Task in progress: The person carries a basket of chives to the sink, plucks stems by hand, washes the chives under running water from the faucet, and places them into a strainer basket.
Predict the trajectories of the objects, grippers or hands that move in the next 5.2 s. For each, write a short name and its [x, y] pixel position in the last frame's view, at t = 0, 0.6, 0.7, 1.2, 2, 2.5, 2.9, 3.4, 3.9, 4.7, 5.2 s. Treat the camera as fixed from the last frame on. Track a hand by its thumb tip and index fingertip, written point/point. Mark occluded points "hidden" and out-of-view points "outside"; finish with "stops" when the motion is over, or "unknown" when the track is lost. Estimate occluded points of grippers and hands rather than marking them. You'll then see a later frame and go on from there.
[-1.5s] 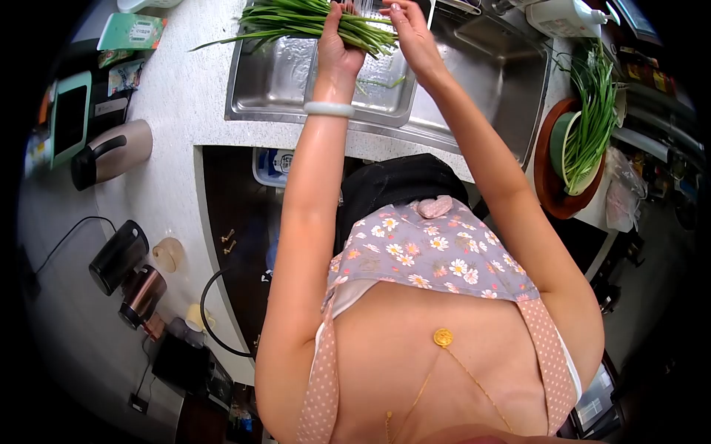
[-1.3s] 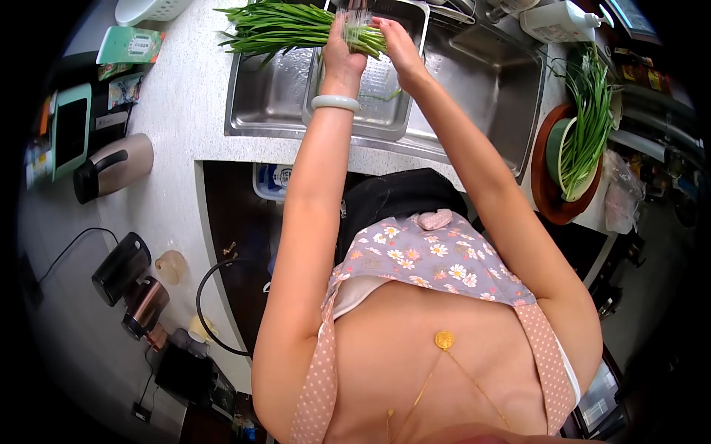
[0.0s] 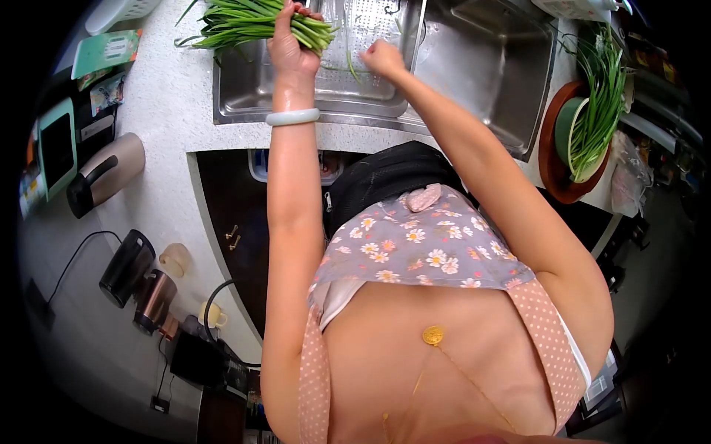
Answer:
bunch of green chives: [262, 22] [288, 27] [296, 23] [309, 12] [384, 36] [372, 18] [348, 19] [350, 22] [337, 30] [352, 17] [410, 19]
left hand: [285, 13]/[292, 16] [327, 25]/[332, 21] [334, 21]/[342, 19] [398, 58]/[362, 40] [301, 12]/[317, 3] [278, 48]/[302, 58] [326, 12]/[365, 11] [327, 8]/outside [329, 17]/[354, 16] [309, 3]/outside [288, 25]/[320, 14]
right hand: [361, 51]/[368, 51] [332, 24]/[333, 22] [356, 24]/[358, 21] [340, 51]/[340, 51] [430, 78]/[416, 80] [416, 56]/[416, 54] [377, 48]/[386, 54] [372, 37]/[373, 46] [373, 43]/[376, 23] [399, 46]/[402, 34] [492, 68]/[484, 49]

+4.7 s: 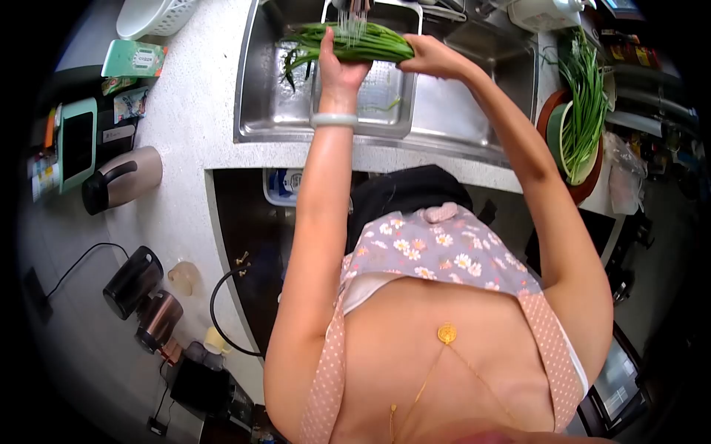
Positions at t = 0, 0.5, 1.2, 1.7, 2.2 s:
bunch of green chives: [362, 43] [410, 44] [534, 122] [636, 170] [593, 122]
left hand: [327, 29]/[352, 20] [308, 51]/[333, 43] [369, 75]/[349, 63] [411, 77]/[407, 71] [571, 143]/[570, 138]
right hand: [402, 67]/[404, 57] [480, 77]/[472, 63] [550, 155]/[557, 157] [627, 188]/[628, 179] [577, 143]/[596, 152]

